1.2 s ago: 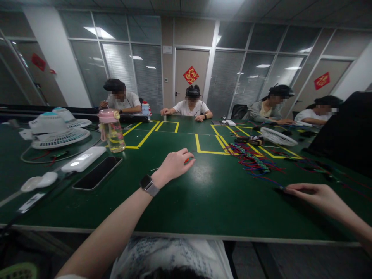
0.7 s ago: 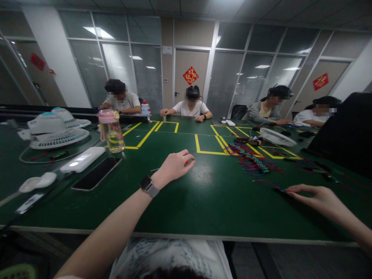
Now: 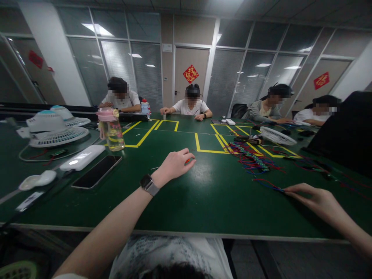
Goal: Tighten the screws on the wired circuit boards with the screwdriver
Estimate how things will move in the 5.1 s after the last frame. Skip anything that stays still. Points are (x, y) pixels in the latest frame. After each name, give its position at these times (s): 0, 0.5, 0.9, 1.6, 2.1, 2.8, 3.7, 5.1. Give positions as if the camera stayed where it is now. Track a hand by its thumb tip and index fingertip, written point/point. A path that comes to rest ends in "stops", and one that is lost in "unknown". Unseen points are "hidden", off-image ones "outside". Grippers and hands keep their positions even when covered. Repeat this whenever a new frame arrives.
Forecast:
right hand: (288, 193)/(286, 192) (287, 191)/(284, 191) (283, 191)/(281, 192) (274, 191)/(280, 189) (277, 196)/(277, 187) (285, 181)/(282, 180) (280, 180)/(279, 181) (290, 189)/(287, 186)

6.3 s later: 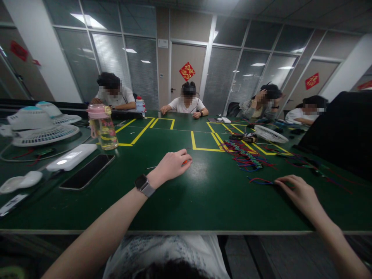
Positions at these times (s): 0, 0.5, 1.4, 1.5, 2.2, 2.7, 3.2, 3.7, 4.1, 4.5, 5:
small circuit board with red and blue wires: (271, 183) (271, 183) (269, 183) (270, 183) (267, 179) (259, 171) (257, 170) stops
right hand: (276, 182)/(276, 183) (274, 181)/(275, 183) (276, 185)/(275, 184) (276, 187)/(275, 185) (272, 188)/(268, 180) (265, 182)/(261, 170) (262, 180)/(261, 168) (265, 177)/(259, 167) (259, 147)/(254, 146) (231, 141)/(228, 141) (227, 144)/(227, 142)

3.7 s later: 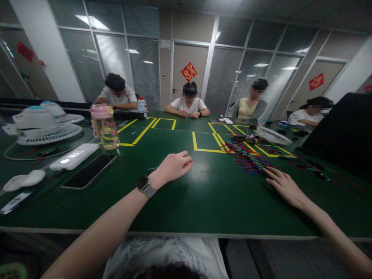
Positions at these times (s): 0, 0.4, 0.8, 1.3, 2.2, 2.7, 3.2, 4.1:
orange and black screwdriver: (176, 165) (176, 165) (176, 166) (177, 167) (177, 168) (177, 168) (178, 169) (174, 147)
small circuit board with red and blue wires: hidden hidden hidden hidden (217, 139) (211, 139) (211, 141) (185, 169)
left hand: (192, 164)/(192, 164) (192, 164)/(192, 164) (192, 166)/(192, 165) (193, 166)/(192, 166) (193, 167)/(193, 167) (193, 167)/(193, 166) (194, 167)/(193, 167) (180, 140)/(185, 130)
right hand: (267, 179)/(262, 169) (262, 148)/(257, 148) (233, 142)/(229, 142) (228, 145)/(228, 143) (215, 141)/(215, 141) (211, 142)/(212, 141) (214, 142)/(211, 141) (191, 171)/(185, 170)

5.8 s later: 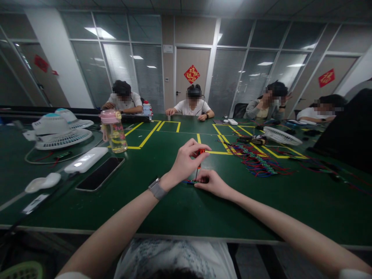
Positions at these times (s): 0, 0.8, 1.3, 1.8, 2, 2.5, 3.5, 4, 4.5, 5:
orange and black screwdriver: (199, 163) (195, 160) stops
left hand: (208, 153)/(211, 150) (199, 146)/(207, 143) (198, 146)/(205, 142) (198, 146)/(204, 142) (202, 150)/(202, 147) (197, 147)/(198, 144) (196, 147)/(204, 141) (195, 146)/(201, 138) (196, 147)/(200, 140) (200, 151)/(199, 137)

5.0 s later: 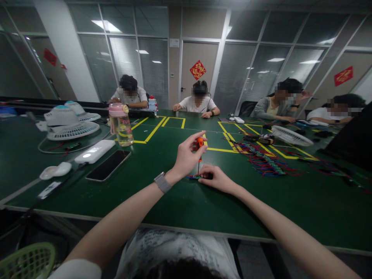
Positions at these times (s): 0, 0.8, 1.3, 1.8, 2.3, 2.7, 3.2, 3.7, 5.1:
left hand: (208, 147)/(208, 133) (207, 145)/(210, 138) (207, 145)/(208, 138) (209, 146)/(209, 137) (206, 145)/(208, 139) (209, 147)/(211, 137) (208, 147)/(211, 139) (210, 148)/(212, 141) (207, 146)/(210, 139)

